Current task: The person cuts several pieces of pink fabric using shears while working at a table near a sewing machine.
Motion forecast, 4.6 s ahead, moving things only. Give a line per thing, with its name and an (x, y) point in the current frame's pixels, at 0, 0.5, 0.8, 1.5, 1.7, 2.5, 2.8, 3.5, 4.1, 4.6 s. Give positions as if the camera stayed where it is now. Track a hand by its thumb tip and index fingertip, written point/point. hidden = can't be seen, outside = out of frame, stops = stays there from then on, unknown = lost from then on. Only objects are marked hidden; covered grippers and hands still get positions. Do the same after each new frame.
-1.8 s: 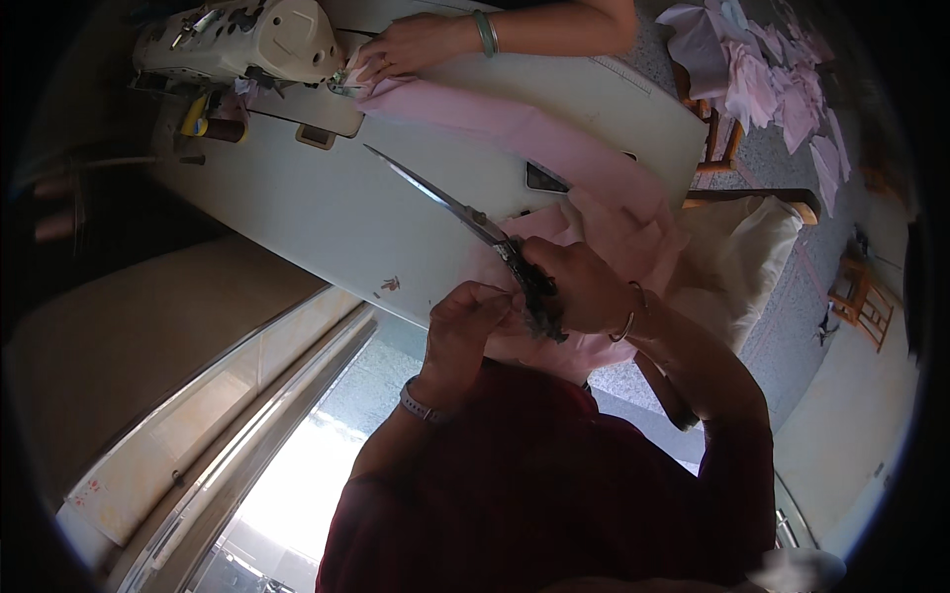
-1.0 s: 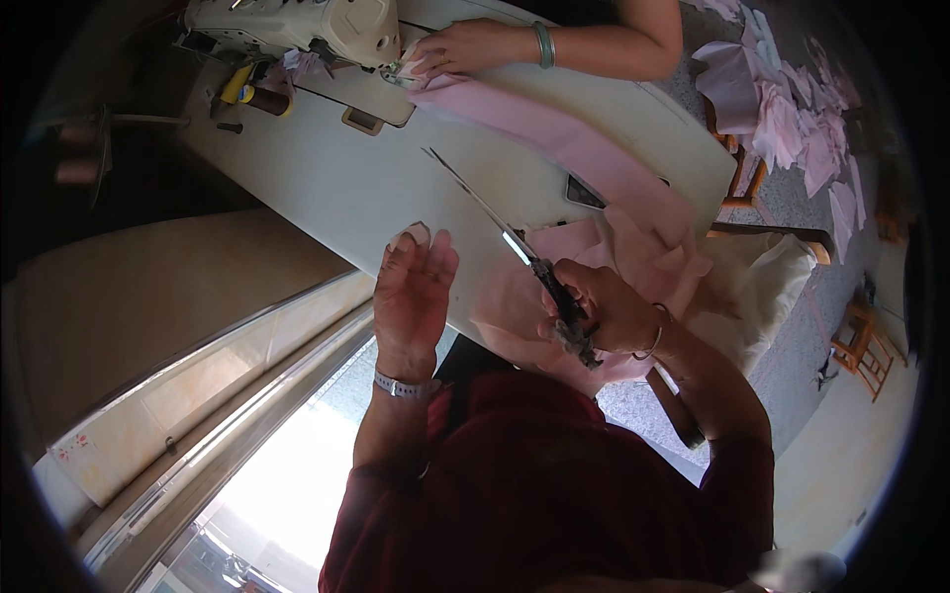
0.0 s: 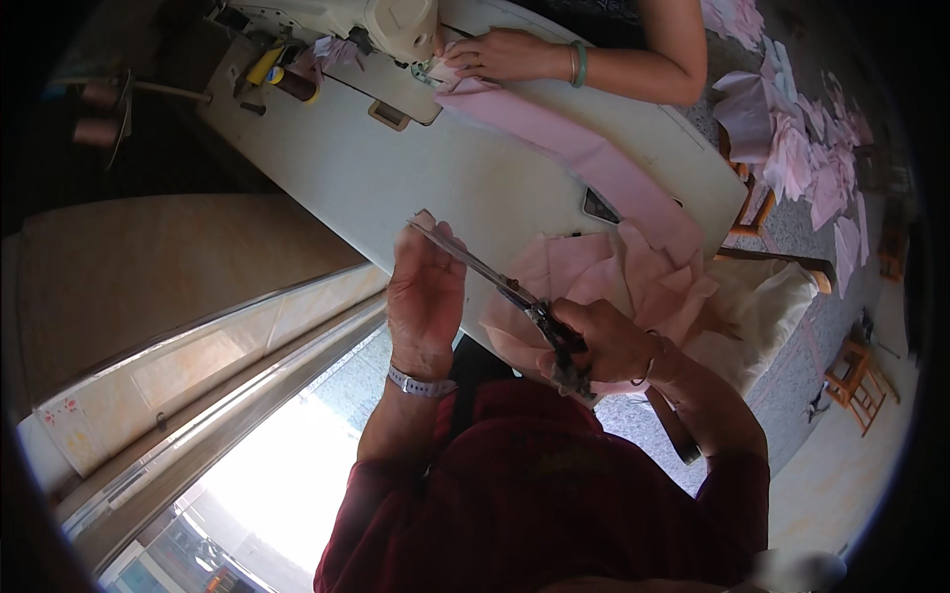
large black-handled shears: (518, 294) (517, 295) (517, 302) (508, 308) (506, 313) (526, 284) stops
small pink fabric piece: (422, 222) (423, 232) (422, 242) (416, 251) (418, 260) hidden hidden hidden hidden hidden
left hand: (406, 238)/(415, 223) (411, 246)/(421, 234) (411, 257)/(419, 242) (408, 262)/(413, 262) (406, 265)/(412, 263) (438, 280)/(435, 282) (441, 279)/(439, 281) (443, 274)/(441, 275) stops
right hand: (543, 368)/(563, 338) (539, 362)/(562, 339) (538, 370)/(558, 343) (543, 373)/(550, 354) (544, 373)/(551, 355) (555, 355)/(573, 325) (556, 353)/(574, 325) stops

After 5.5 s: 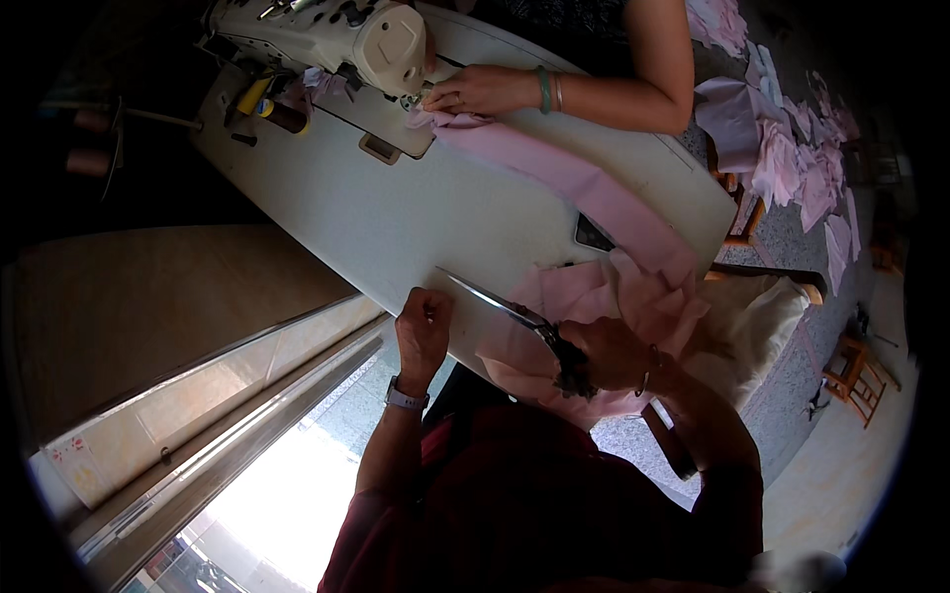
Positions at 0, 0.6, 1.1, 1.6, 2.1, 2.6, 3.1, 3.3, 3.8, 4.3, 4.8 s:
large black-handled shears: (524, 314) (524, 316) (525, 318) (526, 317) (527, 310) (512, 327) stops
small pink fabric piece: hidden hidden hidden hidden (435, 306) (414, 278) (418, 278) (419, 276) (422, 275) (425, 285) (467, 310)
left hand: (445, 300)/(440, 302) (445, 299)/(440, 303) (444, 298)/(439, 302) (444, 298)/(440, 301) (439, 304)/(432, 299) (398, 292)/(402, 281) (409, 293)/(409, 283) (410, 291)/(411, 283) (415, 291)/(416, 280) (410, 293)/(416, 276) (422, 308)/(423, 301)

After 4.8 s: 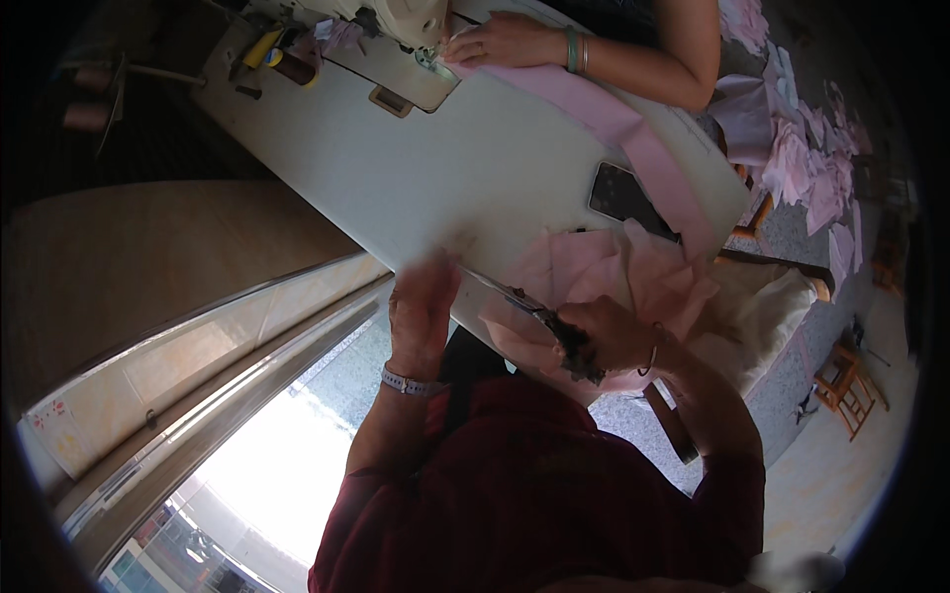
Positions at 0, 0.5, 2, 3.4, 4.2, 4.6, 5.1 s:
large black-handled shears: (522, 299) (543, 242) (597, 213) (574, 228) stops
small pink fabric piece: (475, 270) (519, 300) (567, 302) stops
left hand: (427, 267)/(428, 259) (502, 306)/(502, 294) (542, 306)/(544, 293) (543, 317)/(550, 305) stops
right hand: (556, 357)/(574, 334) (559, 335)/(574, 301) (575, 292)/(592, 271) (564, 314)/(578, 277) stops

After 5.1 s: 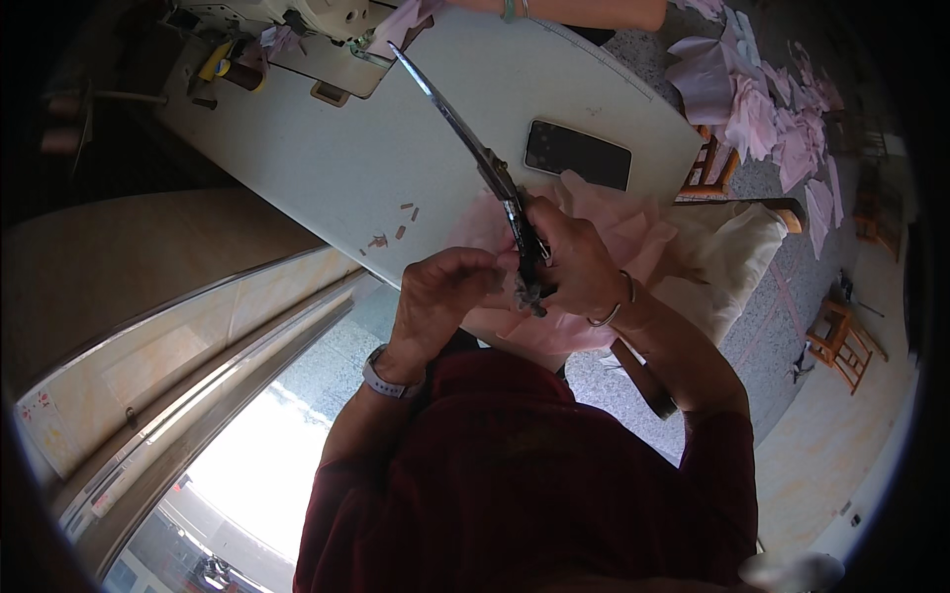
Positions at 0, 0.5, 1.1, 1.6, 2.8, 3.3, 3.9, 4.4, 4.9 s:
large black-handled shears: (500, 178) (510, 168) (510, 167) (463, 257) (464, 268) (465, 272) (470, 266) (466, 269) (462, 243)
small pink fabric piece: (506, 262) (509, 258) (488, 260) (375, 232) (383, 247) (382, 251) (384, 243) (383, 249) (356, 264)
left hand: (488, 277)/(494, 261) (491, 273)/(495, 258) (468, 254)/(473, 249) (359, 238)/(365, 229) (361, 249)/(371, 243) (361, 254)/(368, 249) (362, 246)/(372, 240) (361, 252)/(371, 246) (367, 251)/(370, 248)
right hand: (502, 265)/(516, 226) (507, 274)/(522, 230) (512, 258)/(522, 232) (501, 324)/(521, 296) (509, 326)/(523, 299) (518, 328)/(517, 312) (535, 320)/(519, 303) (532, 321)/(520, 303) (516, 310)/(524, 286)

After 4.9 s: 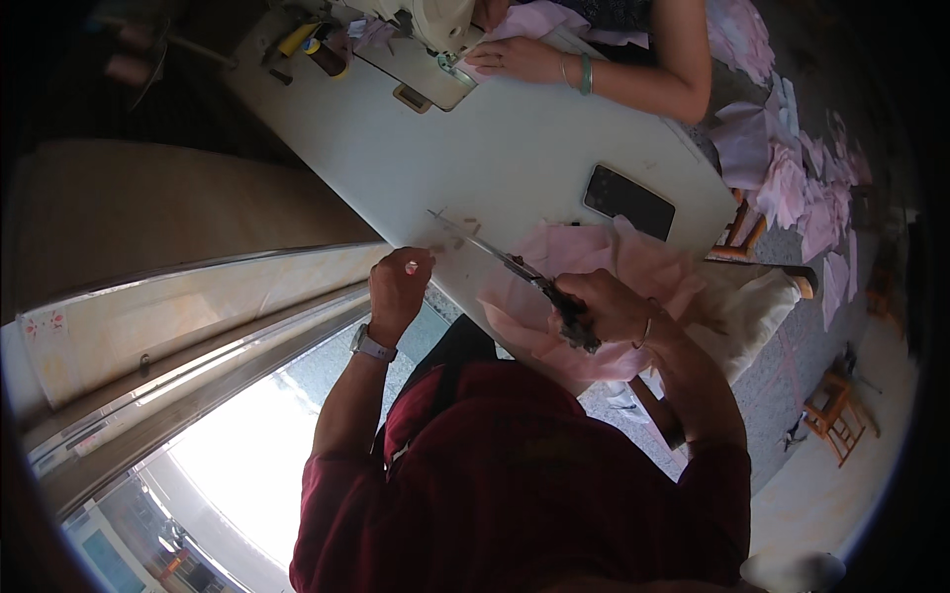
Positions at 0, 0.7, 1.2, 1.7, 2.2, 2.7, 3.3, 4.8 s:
large black-handled shears: (520, 267) (541, 229) (550, 222) (557, 209) (556, 208) (561, 209) (569, 204) (521, 287)
small pink fabric piece: (413, 267) (547, 289) (547, 285) (544, 290) (553, 289) (551, 289) (557, 287) (450, 256)
left hand: (426, 257)/(429, 254) (529, 293)/(536, 292) (528, 292)/(534, 292) (514, 271)/(533, 281) (532, 292)/(537, 285) (527, 283)/(533, 282) (523, 289)/(540, 279) (435, 259)/(443, 252)
right hand: (557, 335)/(568, 315) (552, 312)/(562, 278) (557, 305)/(561, 273) (558, 301)/(572, 264) (551, 291)/(568, 267) (555, 288)/(570, 268) (555, 286)/(569, 263) (564, 342)/(563, 331)

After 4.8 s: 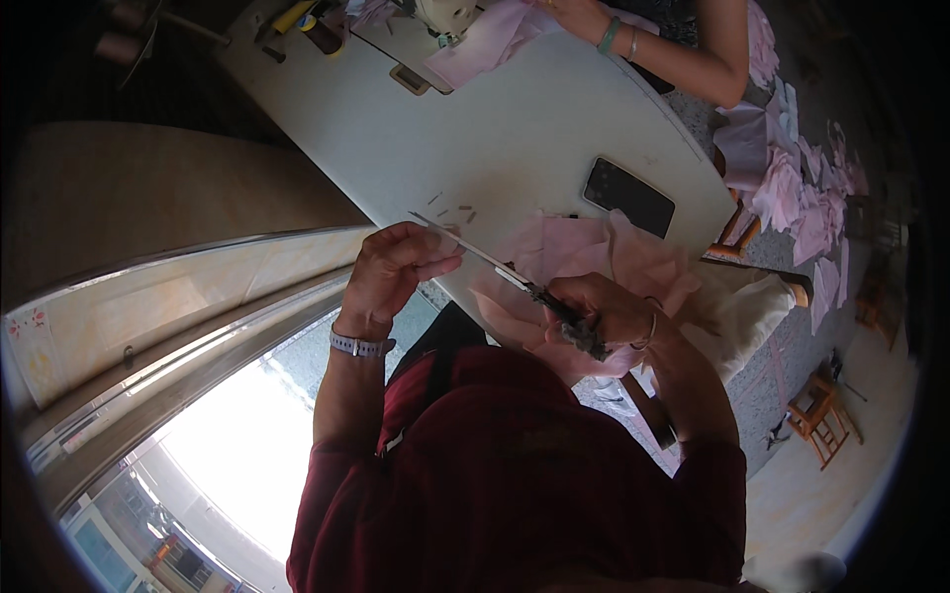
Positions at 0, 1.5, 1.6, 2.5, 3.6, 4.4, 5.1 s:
large black-handled shears: (517, 277) (514, 272) (514, 269) (524, 259) (530, 256) (533, 255) (543, 218)
small pink fabric piece: (444, 242) (437, 246) (437, 244) (441, 241) (476, 240) (487, 245) (506, 253)
left hand: (427, 244)/(436, 237) (419, 244)/(429, 243) (418, 244)/(429, 242) (425, 236)/(432, 237) (468, 232)/(470, 233) (482, 238)/(484, 239) (491, 244)/(498, 238)
right hand: (558, 335)/(558, 324) (553, 331)/(559, 321) (552, 330)/(559, 319) (546, 317)/(566, 291) (554, 307)/(571, 285) (556, 307)/(568, 280) (547, 296)/(563, 270)

